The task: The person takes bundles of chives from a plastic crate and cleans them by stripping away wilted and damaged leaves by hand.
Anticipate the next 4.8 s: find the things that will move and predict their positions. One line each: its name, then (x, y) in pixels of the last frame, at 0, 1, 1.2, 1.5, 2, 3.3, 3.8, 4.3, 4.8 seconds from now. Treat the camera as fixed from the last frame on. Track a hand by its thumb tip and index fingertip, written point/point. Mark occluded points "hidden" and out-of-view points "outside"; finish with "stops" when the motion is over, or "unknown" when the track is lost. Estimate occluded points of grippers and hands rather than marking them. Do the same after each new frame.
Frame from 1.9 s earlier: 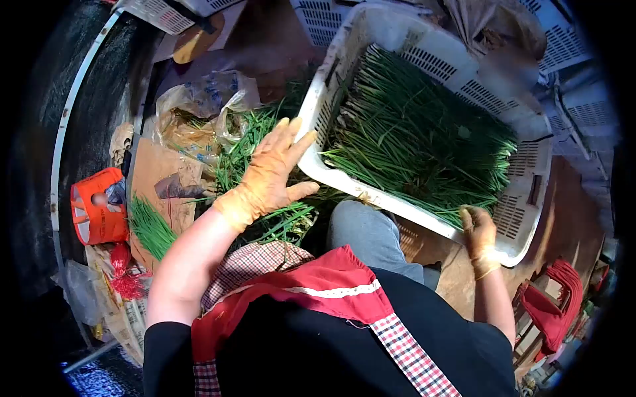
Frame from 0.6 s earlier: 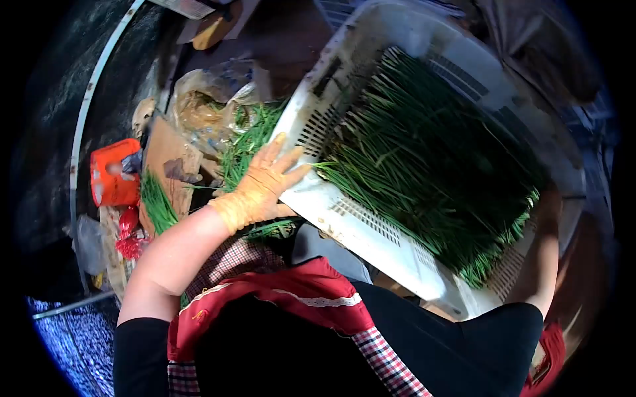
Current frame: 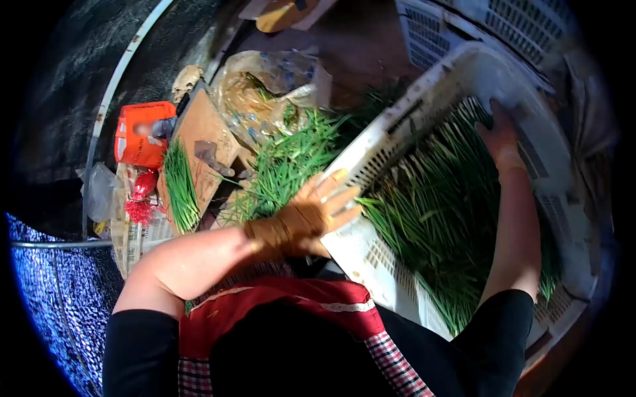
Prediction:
white plastic crate: (462, 203) (452, 183) (450, 182) (451, 183) (458, 188) (351, 341) stops
large bundle of chives: hidden hidden hidden (507, 180) (525, 198) (529, 219) (569, 224) (87, 331) (166, 272)
left hand: (333, 251)/(356, 208) (332, 251)/(357, 205) (334, 247)/(357, 206) (330, 244)/(357, 205) (338, 260)/(367, 200) (511, 174)/(502, 158) (429, 231)/(448, 217) unknown
right hand: (480, 120)/(492, 94) (427, 149)/(452, 105) (446, 138)/(459, 94) (445, 136)/(459, 111) (506, 156)/(514, 146) (519, 177)/(526, 164) (592, 244)/(601, 224) unknown

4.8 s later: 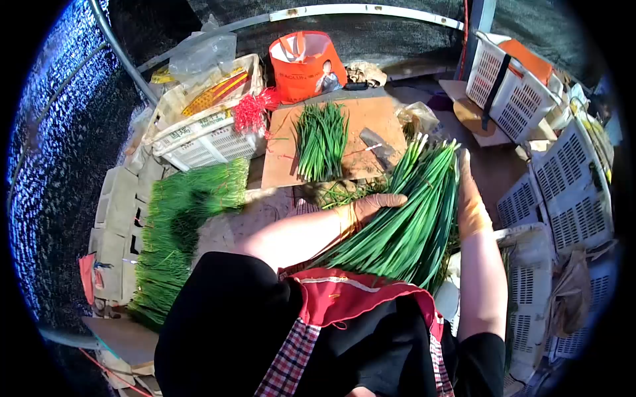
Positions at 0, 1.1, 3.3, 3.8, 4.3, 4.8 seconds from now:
large bundle of chives: (407, 218) (416, 171) (477, 144) (341, 234) (341, 240) (335, 242)
left hand: (405, 197)/(414, 203) (442, 133)/(446, 133) (456, 102)/(449, 90) (291, 274)/(291, 264) (287, 273)/(290, 258) (292, 275)/(285, 256)
right hand: (465, 153)/(436, 154) (413, 170)/(408, 161) (425, 264)/(416, 267) (412, 226)/(404, 218) (442, 221)/(460, 205) (395, 203)/(393, 194)

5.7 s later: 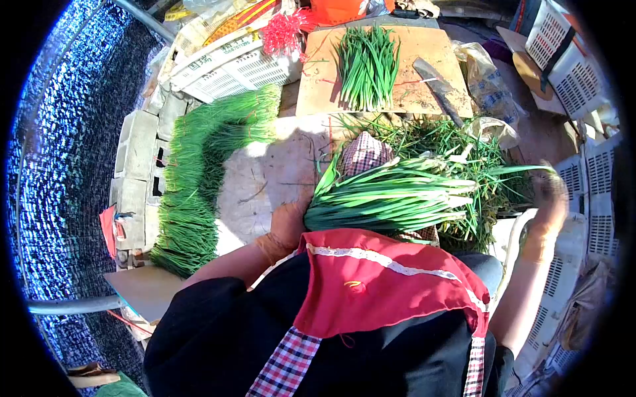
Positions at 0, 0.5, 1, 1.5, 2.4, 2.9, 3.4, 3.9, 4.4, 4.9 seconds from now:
large bundle of chives: (383, 201) (382, 200) (384, 201) (381, 204) (379, 204) (379, 207) (380, 201) (359, 206) (358, 208) (367, 206)
left hand: (319, 221)/(313, 193) (324, 222)/(315, 196) (320, 222)/(314, 192) (319, 221)/(318, 192) (318, 219)/(322, 189) (322, 223)/(321, 195) (314, 216)/(316, 198) (309, 187)/(327, 167) (325, 191)/(327, 182) (325, 190)/(328, 178)
right hand: (548, 180)/(545, 170) (475, 155)/(481, 133) (528, 170)/(529, 155) (518, 172)/(515, 163) (446, 178)/(432, 164) (460, 169)/(454, 162) (562, 149)/(555, 143) (468, 154)/(463, 151) (413, 189)/(406, 187) (408, 199)/(409, 186)

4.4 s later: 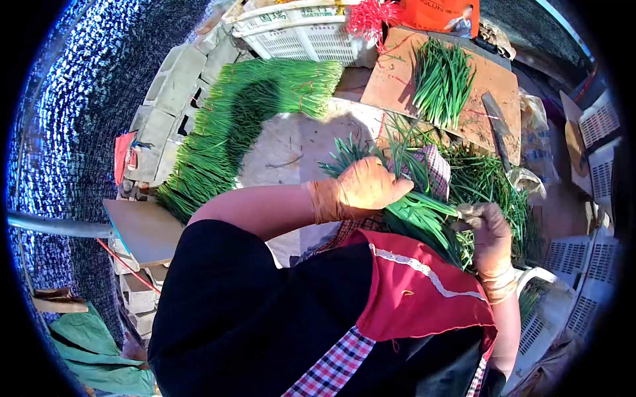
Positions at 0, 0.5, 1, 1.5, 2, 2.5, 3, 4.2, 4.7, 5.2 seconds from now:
large bundle of chives: (417, 216) (424, 218) (420, 219) (409, 213) (417, 213) (412, 204) (409, 187) (421, 212) (418, 212) (423, 212)
left hand: (392, 190)/(396, 181) (389, 189)/(395, 178) (381, 193)/(383, 184) (381, 195)/(382, 187) (381, 197)/(382, 187) (375, 191)/(389, 154) (372, 185)/(388, 155) (363, 214)/(378, 171) (365, 207)/(385, 169) (367, 207)/(387, 163)
right hand: (475, 217)/(470, 214) (467, 225)/(469, 213) (474, 225)/(467, 212) (424, 194)/(421, 188) (551, 205)/(556, 191) (551, 177)/(545, 171) (455, 90)/(452, 96) (506, 230)/(513, 231) (464, 210)/(464, 210) (566, 219)/(571, 209)

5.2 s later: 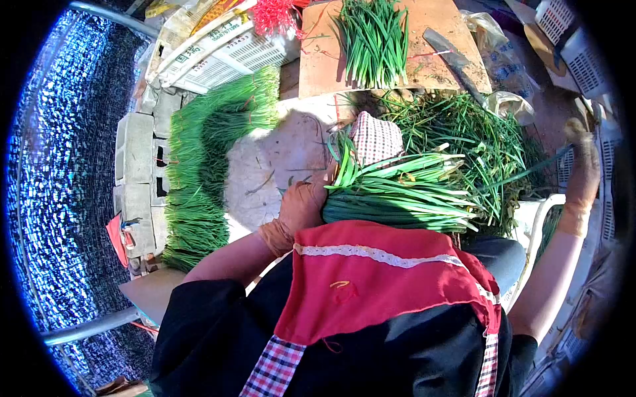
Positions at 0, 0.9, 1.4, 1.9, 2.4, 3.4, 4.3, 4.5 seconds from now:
large bundle of chives: (396, 196) (396, 197) (392, 199) (390, 197) (380, 200) (397, 195) stops
left hand: (334, 213)/(333, 160) (338, 214)/(336, 164) (338, 215)/(338, 184) (340, 215)/(337, 164) (342, 212)/(331, 157) (338, 213)/(332, 189) stops
right hand: (567, 139)/(568, 124) (457, 211)/(449, 178) (462, 198)/(453, 180) (516, 175)/(515, 144) (411, 167)/(401, 164) (459, 170)/(449, 165) (460, 175)/(456, 175) (542, 165)/(542, 162)

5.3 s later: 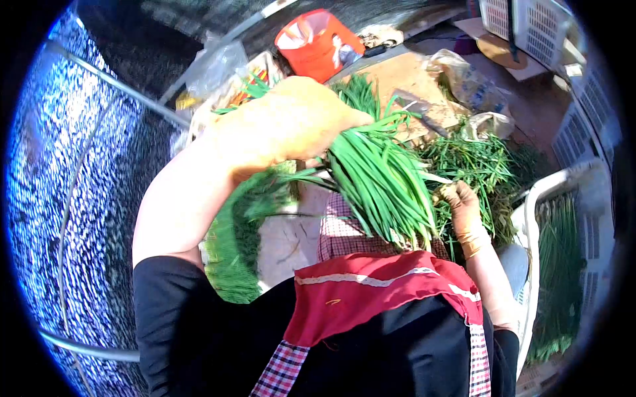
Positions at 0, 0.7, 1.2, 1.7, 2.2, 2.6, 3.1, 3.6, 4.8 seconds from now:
large bundle of chives: (378, 179) (412, 142) (390, 164) (356, 211) stops
left hand: (333, 132)/(363, 124) (357, 77)/(383, 54) (311, 213)/(319, 203) (330, 273)/(343, 262) (329, 271)/(342, 259) (328, 271)/(341, 259) (324, 270)/(337, 257) (320, 268)/(334, 254) (323, 266)/(337, 252)
right hand: (442, 189)/(439, 191) (468, 172)/(462, 175) (445, 187)/(442, 176) (397, 180)/(402, 146) (457, 170)/(453, 161) (407, 190)/(400, 184) (399, 182)/(407, 168) (464, 158)/(461, 147) (452, 175)/(461, 151)

